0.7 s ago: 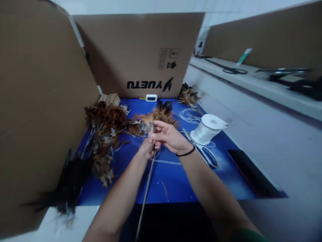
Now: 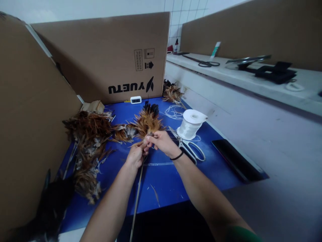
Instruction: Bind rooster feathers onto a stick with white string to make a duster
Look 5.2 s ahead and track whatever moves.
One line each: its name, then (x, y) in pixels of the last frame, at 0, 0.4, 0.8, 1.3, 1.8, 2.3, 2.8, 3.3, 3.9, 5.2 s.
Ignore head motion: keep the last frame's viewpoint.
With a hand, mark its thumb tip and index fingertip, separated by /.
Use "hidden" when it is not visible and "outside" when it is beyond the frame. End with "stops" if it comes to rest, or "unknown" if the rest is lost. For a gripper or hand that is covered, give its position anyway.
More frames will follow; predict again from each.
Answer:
feather duster on a stick: (148, 124) (146, 122) (144, 121) (147, 124) (149, 123) (151, 122) (151, 121) (145, 121) (137, 119) (146, 123)
white binding string: hidden hidden hidden hidden hidden hidden hidden (154, 140) (147, 135) (148, 139)
small tuft of brown feathers: (148, 134) (133, 135) (135, 121) (152, 127) (151, 136) (151, 137) (150, 131) hidden hidden hidden
right hand: (147, 138)/(148, 140) (139, 145)/(142, 147) (137, 130)/(140, 132) (146, 136)/(146, 132) (145, 138)/(144, 139) (152, 139)/(148, 140) (149, 134)/(147, 132) (159, 131)/(156, 128) (149, 133)/(147, 138) (146, 138)/(145, 142)

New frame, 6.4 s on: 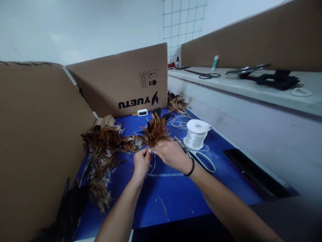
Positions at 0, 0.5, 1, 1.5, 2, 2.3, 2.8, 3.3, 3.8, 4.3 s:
feather duster on a stick: (154, 138) (157, 143) (137, 136) (138, 134) (144, 133) (150, 127) (152, 130) (157, 132) stops
white binding string: (154, 152) (152, 156) (166, 149) (164, 129) (178, 158) (161, 174) (150, 154) (153, 153) (153, 151) (153, 149)
right hand: (156, 150)/(157, 153) (157, 146)/(159, 146) (182, 148)/(180, 150) (185, 114)/(186, 115) (237, 172)/(226, 164) (167, 169)/(161, 150) (149, 148)/(149, 151) (153, 148)/(157, 156) (152, 148)/(153, 152) (153, 146)/(155, 152)

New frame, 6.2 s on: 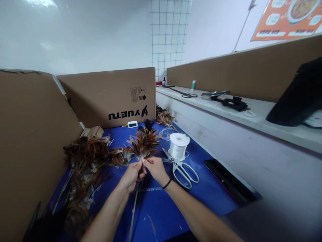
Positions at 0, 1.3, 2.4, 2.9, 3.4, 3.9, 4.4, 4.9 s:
feather duster on a stick: (143, 147) (144, 147) (141, 153) (142, 151) (144, 150) (146, 149) (144, 150) (143, 150)
white binding string: (143, 163) (144, 164) (156, 166) (156, 166) (156, 166) hidden hidden hidden
small tuft of brown feathers: hidden hidden (74, 218) (74, 214) (109, 183) (147, 157) (151, 155) (148, 157)
left hand: (144, 158)/(145, 171) (145, 161)/(144, 170) (142, 166)/(142, 171) (142, 166)/(142, 171) stops
right hand: (143, 160)/(146, 170) (145, 161)/(144, 165) outside/(81, 240) outside/(65, 234) (125, 195)/(127, 189) (146, 167)/(147, 166) (145, 164)/(148, 163) (144, 163)/(145, 167)

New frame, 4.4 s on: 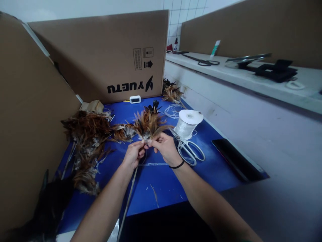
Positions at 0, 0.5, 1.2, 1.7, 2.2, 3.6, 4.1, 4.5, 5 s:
right hand: (149, 141)/(153, 140) (148, 140)/(149, 143) (146, 142)/(149, 143) (147, 142)/(151, 143) (146, 143)/(151, 143) (146, 142)/(151, 145) (149, 148)/(147, 144) (147, 144)/(145, 145) (147, 142)/(146, 145)

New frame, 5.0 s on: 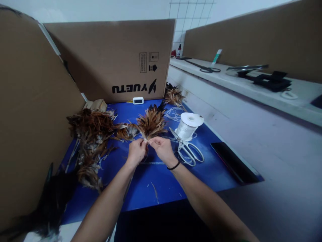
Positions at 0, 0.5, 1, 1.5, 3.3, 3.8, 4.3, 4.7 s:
feather duster on a stick: (151, 125) (152, 123) (154, 120) (156, 121) (147, 130) (148, 128) (149, 127) (150, 126)
white binding string: (148, 142) (152, 139) (157, 137) (158, 136) (131, 161) stops
small tuft of brown feathers: hidden hidden hidden hidden (87, 180) (88, 170) (123, 126) (165, 128)
left hand: (147, 142)/(147, 148) (148, 144)/(148, 143) (151, 142)/(151, 136) (156, 136)/(156, 142) (146, 142)/(146, 147) unknown
right hand: (150, 141)/(148, 144) (149, 138)/(155, 145) (153, 135)/(156, 142) (153, 136)/(156, 143) (93, 193)/(97, 186) (96, 178)/(93, 176) (124, 141)/(130, 138) (159, 132)/(162, 130)

